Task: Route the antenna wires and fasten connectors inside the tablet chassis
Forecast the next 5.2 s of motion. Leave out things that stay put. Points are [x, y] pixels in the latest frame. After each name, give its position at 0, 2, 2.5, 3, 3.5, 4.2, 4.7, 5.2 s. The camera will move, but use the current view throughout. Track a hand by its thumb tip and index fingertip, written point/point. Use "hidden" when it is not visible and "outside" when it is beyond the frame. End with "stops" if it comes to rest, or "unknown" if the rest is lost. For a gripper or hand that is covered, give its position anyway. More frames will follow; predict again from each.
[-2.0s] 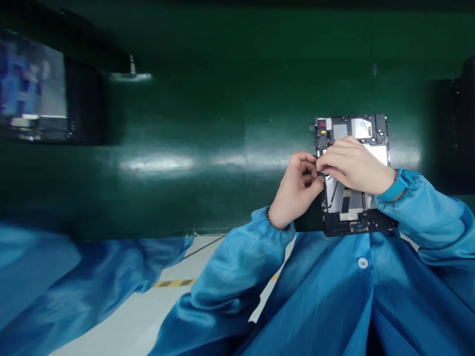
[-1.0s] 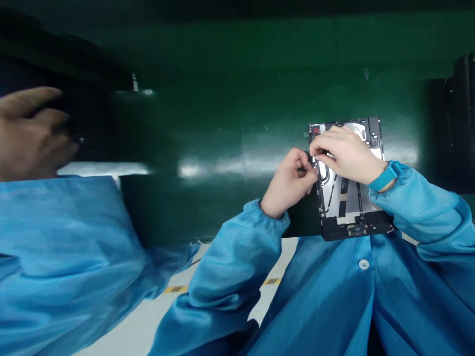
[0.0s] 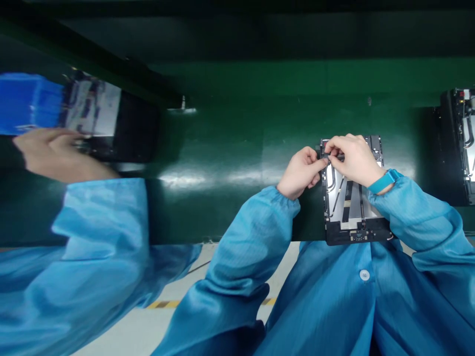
open black tablet chassis: hidden outside outside outside [471, 10] [350, 145] [352, 184] [352, 184]
left hand: [332, 161]/[314, 158] [340, 142]/[345, 139] [341, 143]/[346, 138] [339, 142]/[345, 139] [338, 143]/[345, 140] [324, 146]/[317, 125] [327, 179]/[325, 177] [326, 176]/[323, 178]
right hand: [334, 156]/[326, 155] [370, 139]/[371, 138] [369, 94]/[374, 88] [448, 59]/[450, 70] [451, 38]/[447, 50] [334, 181]/[340, 197] [364, 174]/[356, 173] [341, 133]/[338, 136]

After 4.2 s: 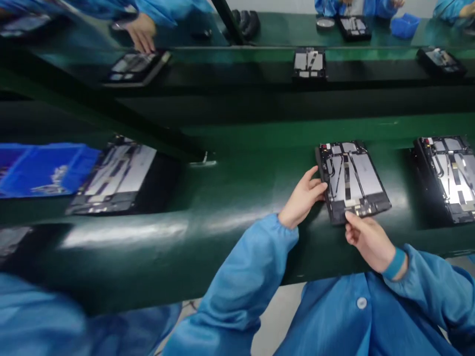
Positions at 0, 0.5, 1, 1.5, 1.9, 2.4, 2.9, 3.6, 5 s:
open black tablet chassis: [353, 181] [357, 213] stops
left hand: [330, 184]/[321, 167] [334, 212]/[331, 211] [332, 209]/[329, 212] [334, 205]/[332, 208] [310, 221]/[311, 223] [329, 195]/[324, 192] [331, 196]/[323, 192] [328, 193]/[327, 194] [330, 193]/[331, 194]
right hand: [343, 212]/[348, 227] [367, 204]/[360, 203] [341, 171]/[338, 174] [350, 186]/[347, 188] [351, 193]/[348, 198] [351, 195]/[349, 200] [351, 194]/[348, 201] [355, 197]/[347, 200] [366, 179]/[362, 177]

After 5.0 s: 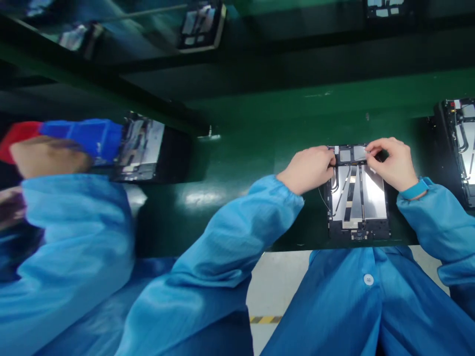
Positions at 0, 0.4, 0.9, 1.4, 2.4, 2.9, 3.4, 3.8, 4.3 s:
left hand: [329, 168]/[331, 170] [346, 181]/[345, 174] [362, 166]/[363, 167] [367, 163]/[367, 165] [370, 157]/[367, 160] [372, 156]/[368, 160] [313, 198]/[319, 196] [319, 196]/[323, 184] [333, 206]/[323, 182]
right hand: [369, 154]/[364, 152] [372, 169]/[362, 169] [376, 164]/[376, 160] [379, 165]/[380, 160] [374, 162]/[376, 156] [375, 161]/[378, 156] [365, 164]/[364, 159] [337, 201]/[331, 204] [330, 183]/[330, 189]

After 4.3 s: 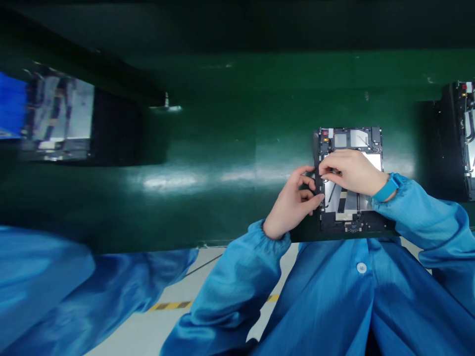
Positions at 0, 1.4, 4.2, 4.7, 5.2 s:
open black tablet chassis: [351, 180] [351, 180] hidden [182, 161] [182, 161]
open black tablet chassis: hidden hidden [450, 25] [450, 25] [434, 12]
left hand: [325, 198]/[313, 171] [323, 182]/[312, 165] unknown
right hand: [322, 172]/[321, 178] [324, 165]/[320, 169] [327, 155]/[334, 125] [403, 69]/[423, 69] [419, 6]/[425, 1]

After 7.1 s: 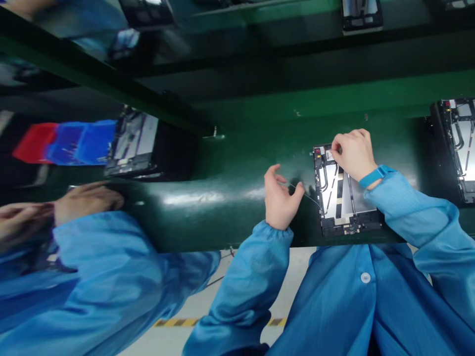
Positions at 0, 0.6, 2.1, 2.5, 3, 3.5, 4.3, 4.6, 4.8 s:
left hand: [300, 184]/[284, 170] [304, 166]/[303, 155] [317, 165]/[315, 167] [314, 163]/[313, 166] [333, 172]/[328, 170] [332, 177]/[333, 174] [332, 180]/[331, 181] [346, 164]/[346, 164] [351, 160]/[352, 163]
right hand: [334, 146]/[332, 153] [341, 165]/[334, 165] [343, 177]/[337, 180] [342, 177]/[337, 180] [358, 155]/[350, 156] [363, 163]/[362, 161] [366, 160]/[366, 157] stops

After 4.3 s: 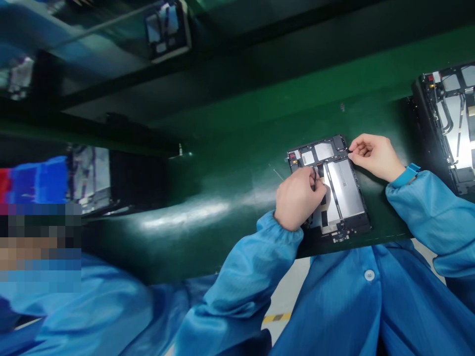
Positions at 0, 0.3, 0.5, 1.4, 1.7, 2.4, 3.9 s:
left hand: [317, 183]/[316, 185] [328, 165]/[330, 164] [335, 159]/[337, 161] [342, 153]/[343, 154] [336, 152]/[338, 154] [338, 151]/[338, 154] [288, 200]/[294, 199]
right hand: [350, 157]/[350, 153] [350, 156]/[351, 152] [351, 158]/[351, 151] [342, 149]/[349, 141] [343, 153]/[345, 142] [343, 155]/[346, 144] [326, 159]/[322, 153]

